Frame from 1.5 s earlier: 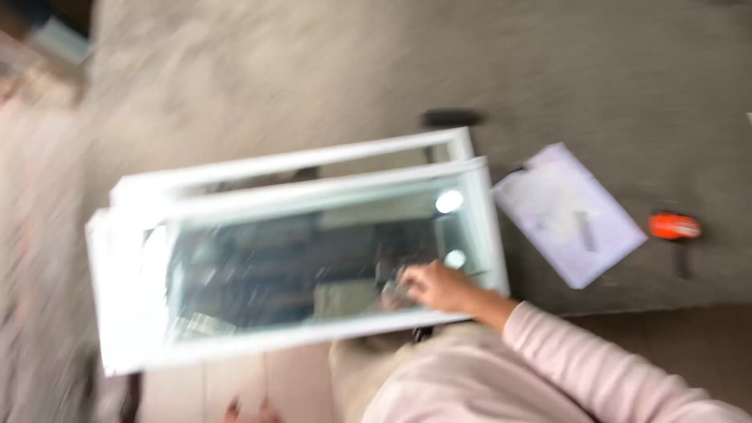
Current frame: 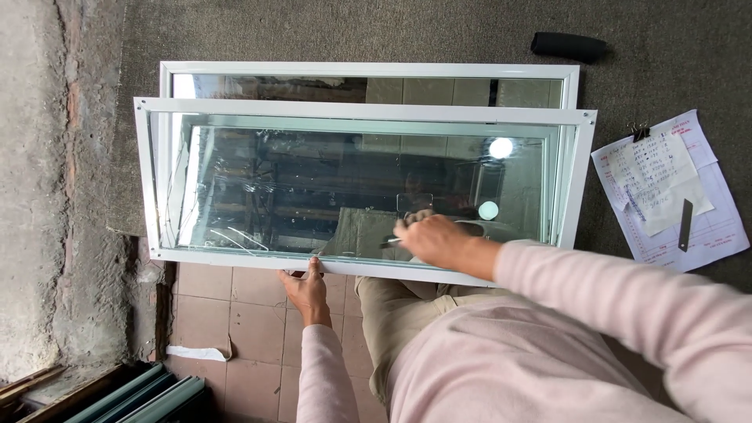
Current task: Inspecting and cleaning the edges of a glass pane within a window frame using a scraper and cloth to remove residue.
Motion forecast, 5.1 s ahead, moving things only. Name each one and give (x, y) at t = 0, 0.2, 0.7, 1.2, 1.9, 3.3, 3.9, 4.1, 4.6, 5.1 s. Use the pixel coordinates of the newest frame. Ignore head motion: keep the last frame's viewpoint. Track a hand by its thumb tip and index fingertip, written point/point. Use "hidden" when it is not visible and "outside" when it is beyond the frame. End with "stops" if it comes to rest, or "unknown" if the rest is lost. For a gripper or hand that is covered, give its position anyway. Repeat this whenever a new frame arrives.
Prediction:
small metal scraper blade: (395, 241) (392, 252) (482, 244) (455, 256) (499, 269) (465, 262) (428, 257) (477, 263) (456, 240) (478, 262)
left hand: (313, 258)/(278, 270) (312, 259)/(278, 270) (311, 260)/(276, 269) (375, 259)/(339, 230) (415, 269)/(402, 221) (324, 261)/(277, 272) (322, 261)/(276, 272) (322, 262)/(275, 272) (350, 261)/(309, 255) (443, 282)/(441, 274)
right hand: (407, 240)/(399, 229) (407, 259)/(393, 249) (498, 251)/(494, 248) (471, 257)/(467, 258) (508, 274)/(511, 275) (496, 260)/(462, 270) (453, 258)/(421, 264) (505, 266)/(470, 271) (485, 242)/(453, 250) (523, 255)/(490, 268)

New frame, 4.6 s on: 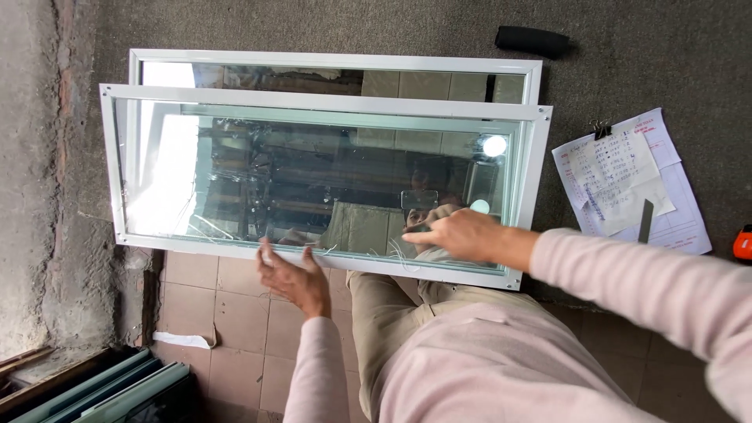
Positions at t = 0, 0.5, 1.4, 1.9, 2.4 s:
small metal scraper blade: (415, 231) (437, 255) (493, 265) (508, 266) (514, 250)
left hand: (314, 250)/(271, 242) (403, 274)/(402, 266) (401, 261)/(398, 264) (411, 296)/(398, 301) (481, 273)/(475, 272)
right hand: (442, 235)/(412, 241) (481, 249)/(450, 261) (525, 260)/(490, 268) (542, 256)/(502, 269) (539, 254)/(512, 245)

